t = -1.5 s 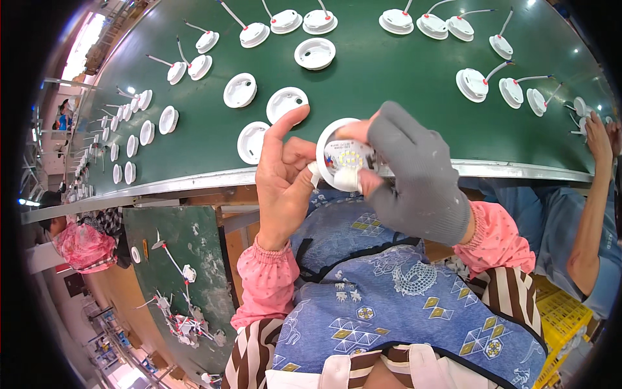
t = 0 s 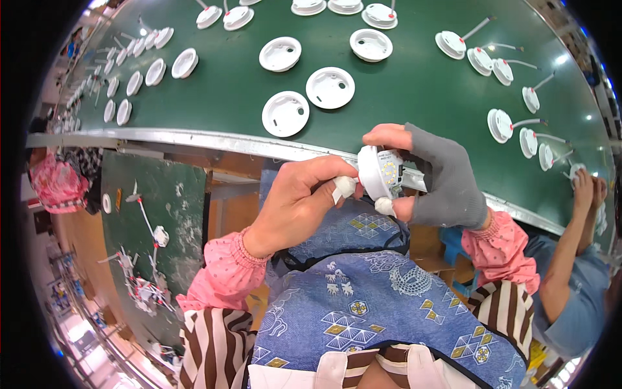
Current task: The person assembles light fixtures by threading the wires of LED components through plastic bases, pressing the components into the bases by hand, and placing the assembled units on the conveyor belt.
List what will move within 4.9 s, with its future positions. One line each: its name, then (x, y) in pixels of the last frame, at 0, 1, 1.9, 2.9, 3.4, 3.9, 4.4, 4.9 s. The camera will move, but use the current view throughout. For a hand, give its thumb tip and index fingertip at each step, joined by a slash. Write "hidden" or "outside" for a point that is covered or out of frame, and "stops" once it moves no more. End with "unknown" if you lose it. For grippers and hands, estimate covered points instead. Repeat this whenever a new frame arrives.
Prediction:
white round plastic base: (374, 173) (354, 156) (332, 148) (344, 143) (341, 164) (325, 151) (325, 151) (356, 160)
LED board with white wire: (391, 173) (361, 156) (332, 150) (341, 138) (340, 165) (323, 152) (325, 153) (349, 158)
left hand: (341, 184)/(357, 179) (326, 176)/(335, 130) (324, 164)/(311, 127) (332, 152)/(328, 117) (330, 163)/(335, 134) (317, 154)/(322, 122) (313, 149)/(317, 118) (322, 155)/(338, 132)
right hand: (390, 209)/(369, 146) (373, 188)/(343, 119) (358, 151)/(362, 135) (362, 146)/(360, 128) (360, 149)/(352, 141) (350, 143)/(346, 129) (345, 145)/(342, 130) (382, 152)/(365, 132)

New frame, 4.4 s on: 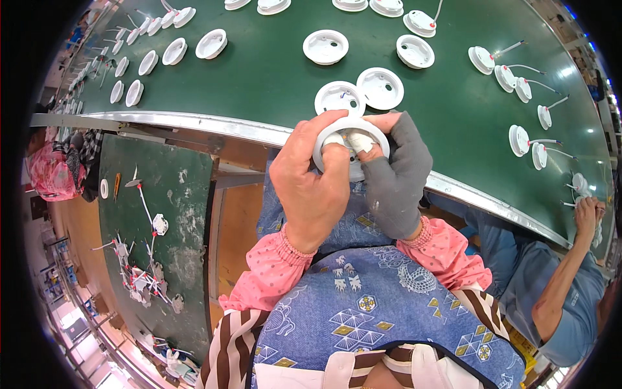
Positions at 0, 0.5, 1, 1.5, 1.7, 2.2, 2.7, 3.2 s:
white round plastic base: (351, 149) (391, 162) (369, 163) (410, 136) (479, 117) (493, 137) (503, 160) (503, 160)
LED board with white wire: (351, 151) (385, 161) (369, 162) (406, 137) (478, 114) (496, 138) (507, 162) (507, 162)
LED board with white wire: (133, 182) (133, 182) (133, 182) (133, 182) (133, 182) (133, 182) (139, 184) (113, 182)
left hand: (332, 145)/(338, 114) (343, 152)/(361, 131) (332, 161)/(349, 152) (320, 159)/(329, 149) (339, 131)/(348, 118) (345, 105)/(357, 80) (152, 202)/(145, 199) (129, 201)/(132, 197)
right hand: (364, 143)/(361, 128) (399, 153)/(383, 132) (385, 187)/(362, 126) (402, 170)/(404, 117) (451, 136)/(472, 106) (502, 142)/(526, 127) (416, 63)/(421, 35) (399, 118)/(390, 84)

